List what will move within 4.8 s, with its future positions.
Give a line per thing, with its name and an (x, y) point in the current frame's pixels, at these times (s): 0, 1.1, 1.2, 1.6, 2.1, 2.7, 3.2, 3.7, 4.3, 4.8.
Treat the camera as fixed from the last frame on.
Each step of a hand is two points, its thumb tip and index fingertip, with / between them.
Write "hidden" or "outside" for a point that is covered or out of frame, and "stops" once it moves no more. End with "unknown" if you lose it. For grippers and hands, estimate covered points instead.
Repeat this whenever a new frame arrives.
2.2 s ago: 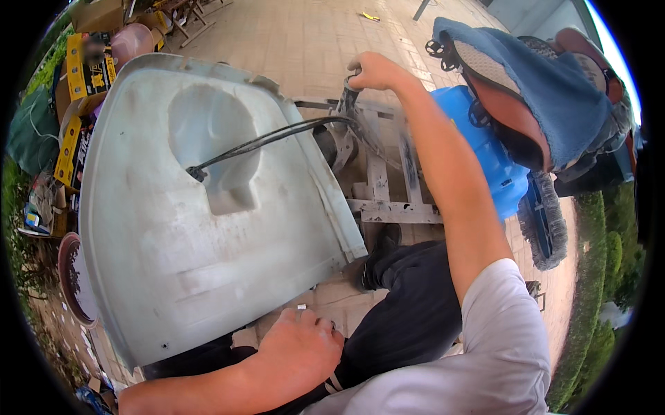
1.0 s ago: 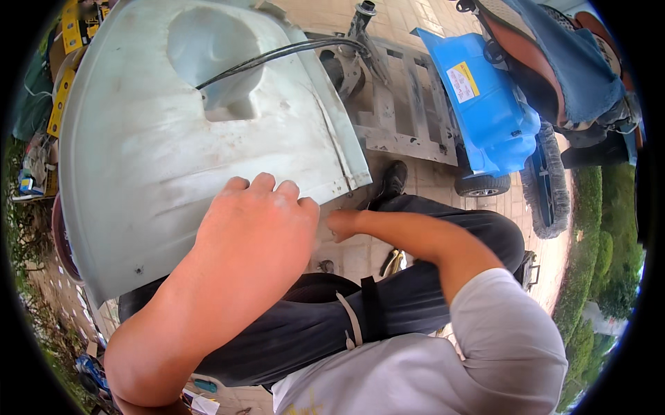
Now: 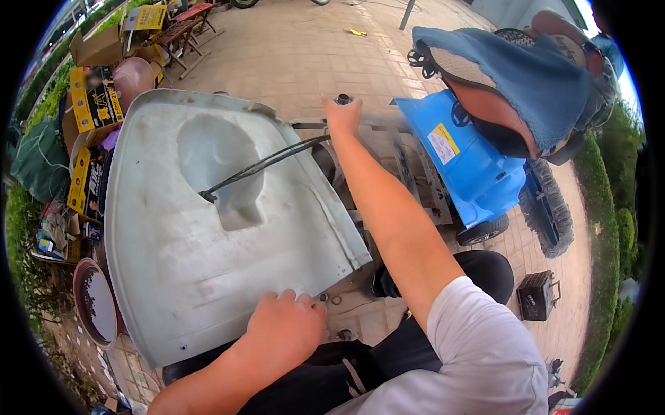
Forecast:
left hand: (319, 336)/(304, 321) (333, 345)/(318, 330) (335, 345)/(319, 332) (338, 347)/(324, 334) (342, 349)/(331, 334) (341, 350)/(331, 334) (337, 347)/(334, 335) stops
right hand: (322, 96)/(346, 101) (333, 116)/(344, 103) (339, 116)/(342, 101) (340, 115)/(351, 102) (342, 108)/(351, 96) (340, 110)/(346, 98) (342, 110)/(345, 101) (334, 110)/(337, 101) (319, 90)/(346, 90) (339, 109)/(352, 102)

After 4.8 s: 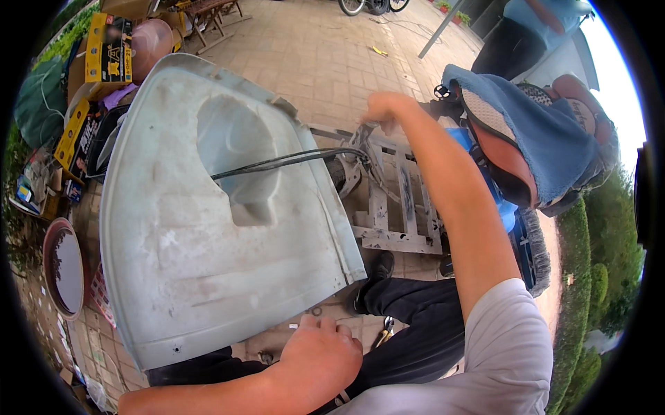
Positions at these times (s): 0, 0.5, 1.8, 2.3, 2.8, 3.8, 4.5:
right hand: (364, 125)/(376, 121) (367, 128)/(372, 117) (345, 95)/(366, 106) (348, 108)/(376, 119) (341, 99)/(363, 113) (359, 115)/(383, 120) (362, 117)/(380, 119)

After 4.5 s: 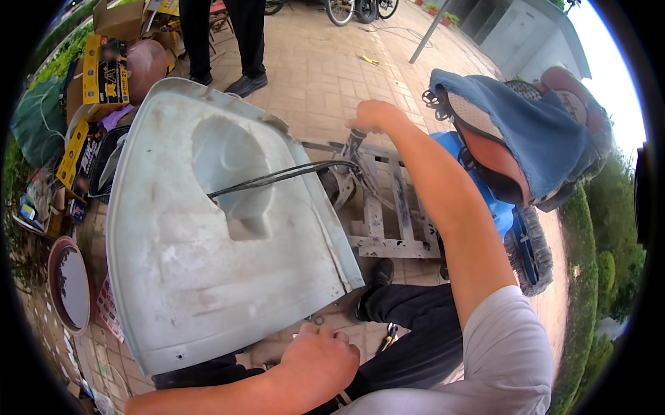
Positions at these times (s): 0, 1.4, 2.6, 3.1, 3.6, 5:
blue plastic scooter front cover with grey underside: (220, 225) (220, 225) (220, 225) (220, 225) (224, 208) (263, 159)
left hand: (338, 365)/(336, 359) (339, 365)/(337, 358) (300, 297)/(287, 269) (72, 227)/(78, 220) (104, 207)/(135, 201) (200, 159)/(210, 162)
right hand: (350, 129)/(368, 129) (357, 124)/(360, 112) (321, 319)/(321, 316) (320, 342)/(320, 334) (299, 270)/(295, 232) (323, 242)/(334, 228)

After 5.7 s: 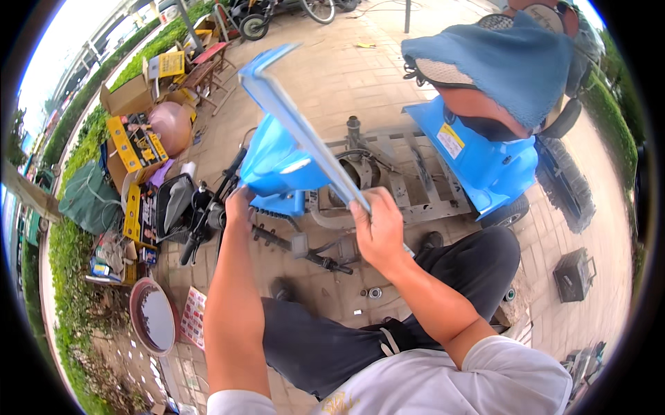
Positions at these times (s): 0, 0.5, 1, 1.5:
blue plastic scooter front cover with grey underside: (301, 145) (306, 137) (338, 139) (323, 138)
left hand: (244, 185)/(249, 183) (247, 213)/(252, 215) (245, 213)/(255, 212) (247, 219)/(244, 206)
right hand: (352, 204)/(356, 197) (346, 214)/(350, 204) (357, 230)/(363, 221) (348, 227)/(354, 218)

